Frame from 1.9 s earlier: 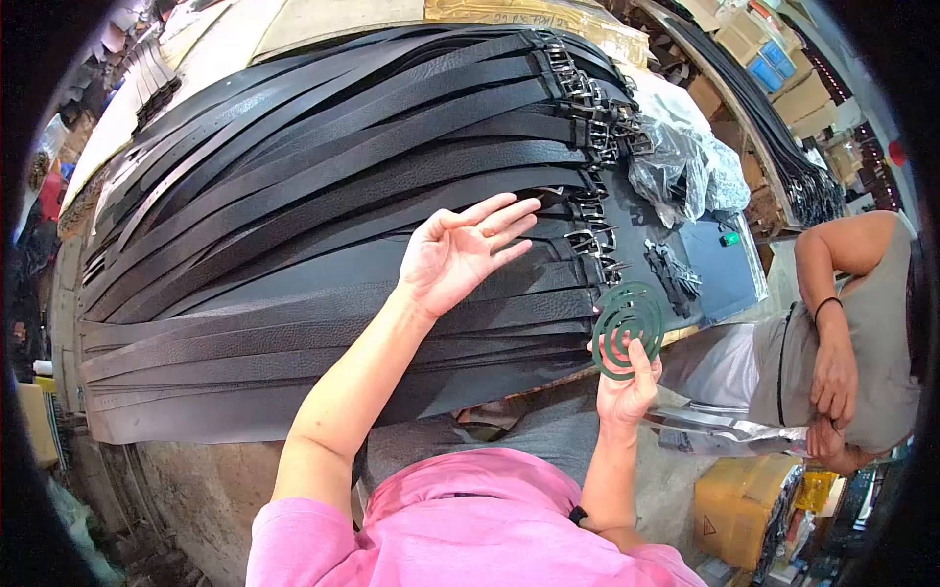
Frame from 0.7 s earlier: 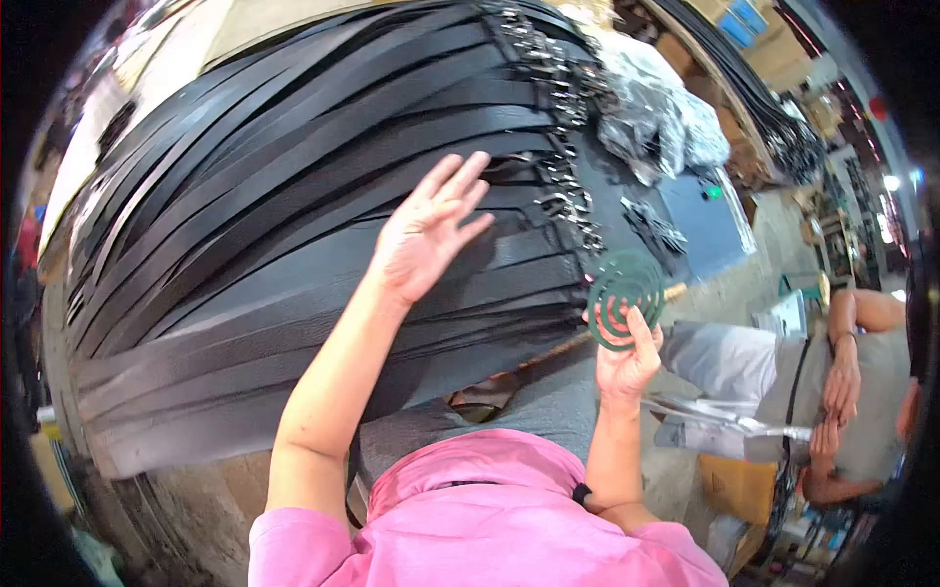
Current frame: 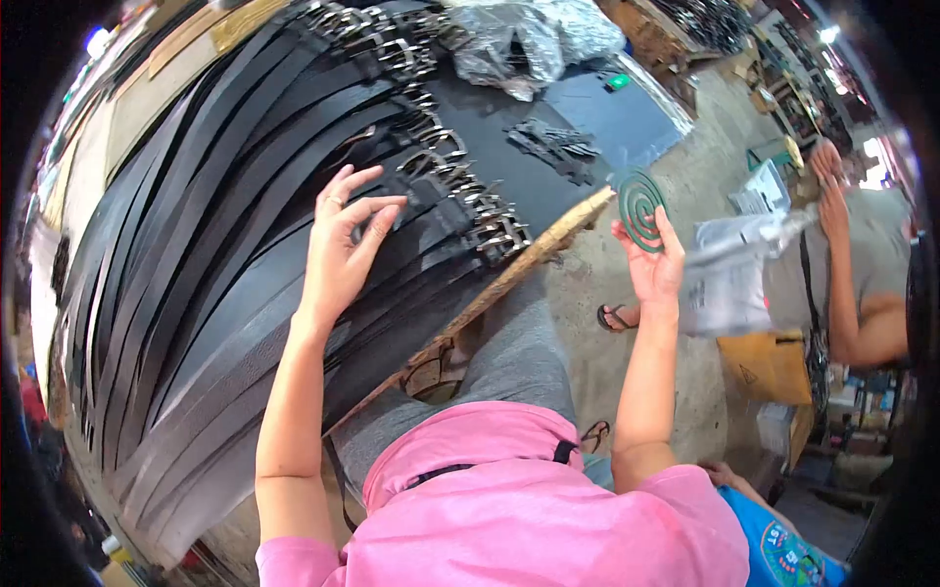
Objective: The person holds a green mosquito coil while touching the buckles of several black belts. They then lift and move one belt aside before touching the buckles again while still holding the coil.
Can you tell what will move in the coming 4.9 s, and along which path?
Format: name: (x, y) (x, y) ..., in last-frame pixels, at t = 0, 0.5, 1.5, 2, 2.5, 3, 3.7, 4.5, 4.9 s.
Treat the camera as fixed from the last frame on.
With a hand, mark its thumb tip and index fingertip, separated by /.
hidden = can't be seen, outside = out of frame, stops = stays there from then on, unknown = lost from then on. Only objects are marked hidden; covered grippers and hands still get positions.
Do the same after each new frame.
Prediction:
green mosquito coil: (642, 210) (660, 196) (636, 212) (524, 181) (506, 190) (499, 186) (493, 184) (498, 175) (555, 178)
black textured leather belt: (261, 367) (261, 367) (261, 367) (261, 367) (269, 320) stops
left hand: (393, 213)/(398, 198) (436, 189)/(437, 177) (430, 208)/(436, 185) (451, 192)/(449, 184) (442, 205)/(439, 197) (441, 206)/(437, 198) (442, 209)/(439, 200) (439, 225)/(435, 212) (469, 233)/(459, 209)
right hand: (661, 210)/(641, 207) (680, 193)/(662, 190) (649, 218)/(634, 213) (528, 188)/(523, 180) (510, 197)/(508, 189) (502, 186)/(499, 187) (495, 184)/(503, 191) (503, 179)/(497, 178) (561, 183)/(554, 176)

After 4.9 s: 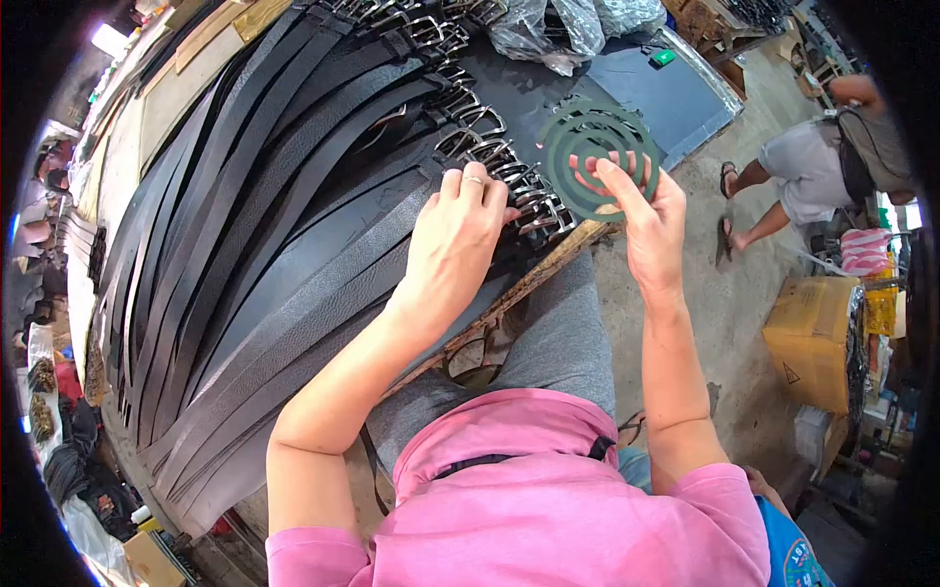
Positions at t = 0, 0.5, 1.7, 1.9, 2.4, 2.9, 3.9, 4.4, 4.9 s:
green mosquito coil: (599, 158) (636, 192) (629, 193) (638, 192) (604, 157) (564, 161) (560, 205) (560, 207) (554, 167)
black textured leather belt: (308, 299) (317, 293) (302, 293) (305, 300) (277, 339) (293, 315) (310, 306) (307, 310) (287, 319)
left hand: (508, 216)/(497, 190) (498, 224)/(500, 207) (494, 229)/(497, 200) (491, 216)/(491, 183) (469, 160)/(476, 151) (470, 191)/(477, 160) (484, 193)/(481, 184) (482, 190)/(476, 181) (457, 183)/(452, 166)
right hand: (605, 164)/(598, 155) (643, 196)/(635, 186) (640, 200)/(633, 193) (646, 198)/(636, 189) (620, 163)/(600, 154) (572, 162)/(561, 158) (561, 212)/(557, 204) (562, 212)/(559, 203) (556, 172)/(553, 165)

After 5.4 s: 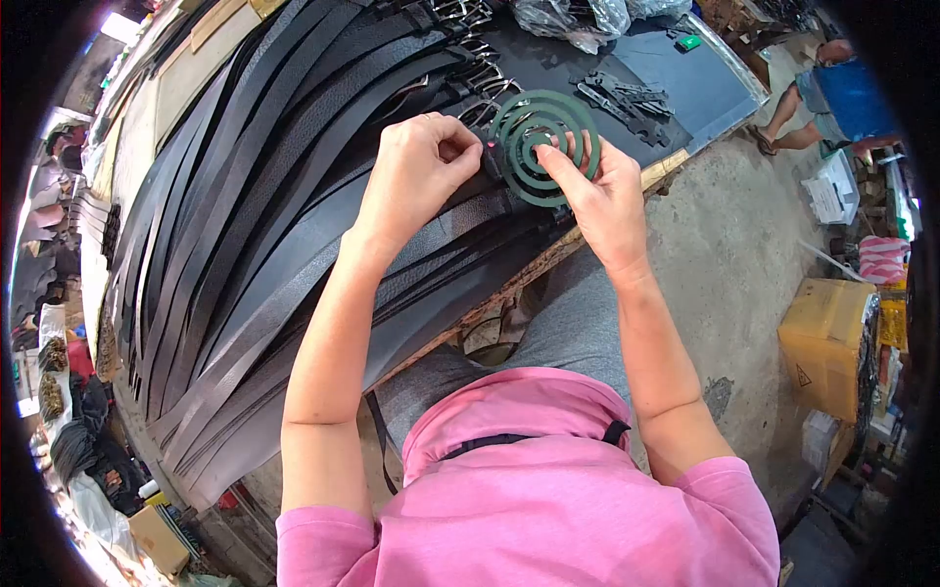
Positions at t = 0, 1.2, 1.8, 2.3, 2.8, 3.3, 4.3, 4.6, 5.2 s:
green mosquito coil: (543, 148) (591, 142) (597, 141) (592, 140) (575, 141) (570, 143) (553, 171) (556, 171) (638, 106)
black textured leather belt: (301, 285) (303, 278) (309, 272) (317, 278) (322, 286) (323, 286) (325, 314) (324, 314) (290, 330)
left hand: (476, 151)/(473, 142) (492, 142)/(482, 136) (517, 160)/(496, 154) (517, 155)/(497, 160) (512, 159)/(500, 162) (512, 157)/(499, 162) (488, 176)/(480, 175) (484, 173)/(474, 169) (466, 193)/(470, 179)
right hand: (547, 148)/(546, 146) (597, 141)/(585, 138) (598, 144)/(591, 137) (594, 140)/(586, 138) (578, 144)/(570, 143) (575, 146)/(570, 142) (559, 180)/(550, 155) (563, 173)/(556, 156) (659, 116)/(629, 117)

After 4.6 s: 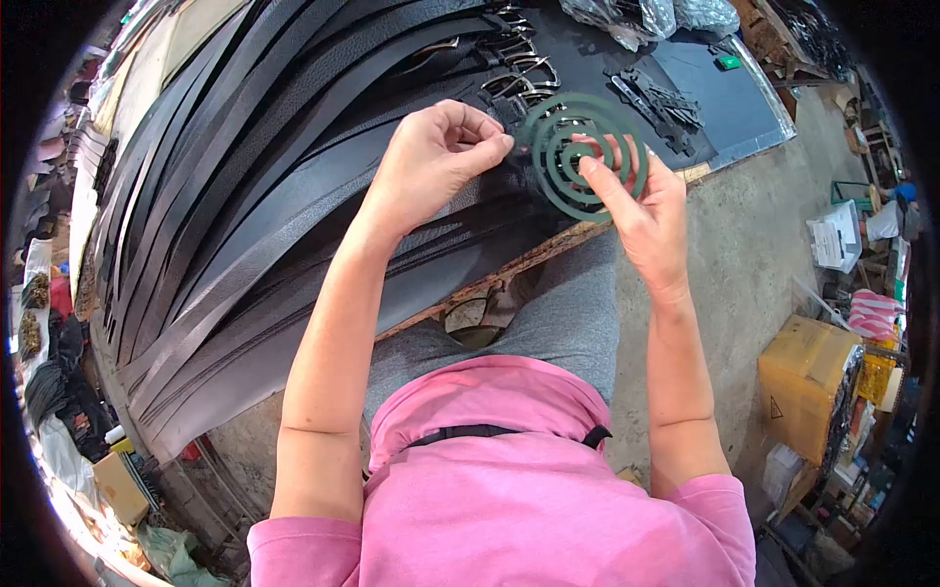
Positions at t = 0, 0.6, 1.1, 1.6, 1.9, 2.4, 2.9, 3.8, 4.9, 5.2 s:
green mosquito coil: (585, 156) (683, 108) (652, 102) (725, 132) (746, 180) (737, 163) outside outside (605, 52) (615, 40)
black textured leather belt: (308, 271) (312, 259) (299, 268) (339, 254) stops
black smooth leather belt: hidden hidden hidden hidden (259, 159) (267, 145) (202, 247) (164, 163) (338, 232) (336, 217)
left hand: (507, 144)/(495, 138) (487, 161)/(494, 145) (396, 246)/(366, 182) (404, 126)/(393, 107) (479, 32)/(474, 12) (498, 36)/(481, 10) (482, 51)/outside (78, 356)/(69, 344) (121, 407)/(111, 384) (124, 412)/(120, 394)
right hand: (592, 160)/(587, 141) (703, 124)/(673, 117) (677, 102)/(648, 101) (739, 138)/(716, 129) (761, 191)/(740, 175) (748, 161)/(734, 146) (686, 27)/(663, 14) (762, 19)/outside (633, 56)/(587, 54) (637, 44)/(592, 40)

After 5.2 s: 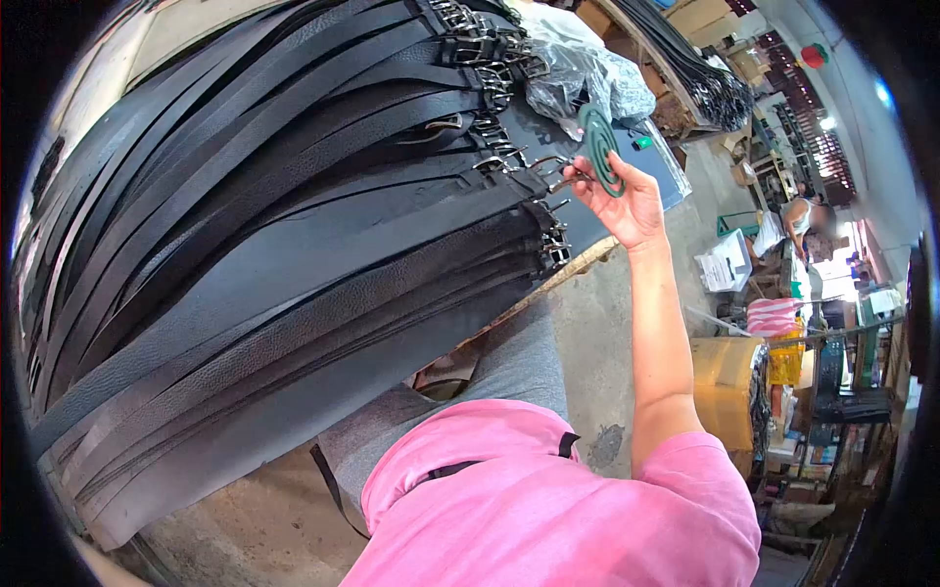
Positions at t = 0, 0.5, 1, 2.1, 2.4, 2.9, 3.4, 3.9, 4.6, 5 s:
green mosquito coil: (601, 150) (583, 171) (671, 214) (662, 238) (667, 268) (670, 262) (619, 222) (565, 213) stops
black smooth leather belt: (294, 276) (276, 268) (324, 241) (324, 241) (324, 241) (259, 292) (260, 285) (257, 287) (265, 285) (266, 285)
right hand: (616, 155)/(585, 147) (602, 169)/(578, 165) (692, 209)/(671, 213) (673, 236)/(661, 235) (673, 273)/(664, 268) (680, 267)/(666, 259) (628, 227)/(618, 223) (567, 214)/(563, 207) (560, 215)/(558, 208) (567, 213)/(562, 207)

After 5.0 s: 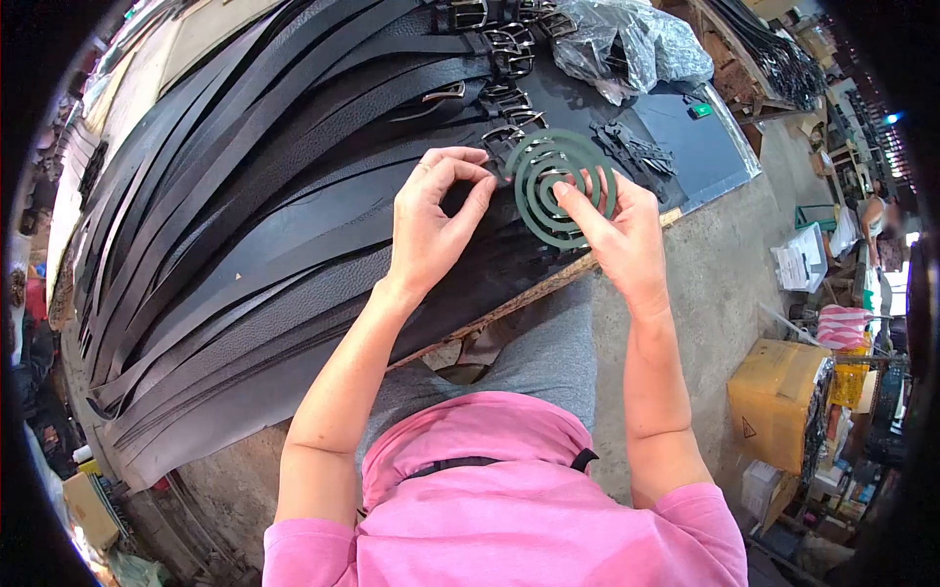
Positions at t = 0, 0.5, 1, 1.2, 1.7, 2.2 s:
green mosquito coil: (564, 188) (641, 183) (718, 245) (716, 229) (740, 256) (725, 231)
left hand: (488, 185)/(484, 182) (503, 231)/(506, 226) (477, 282)/(605, 92) unknown
right hand: (565, 187)/(562, 180) (647, 182)/(637, 177) (728, 252)/(715, 242) (729, 240)/(714, 228) (750, 266)/(739, 255) (740, 242)/(724, 231)

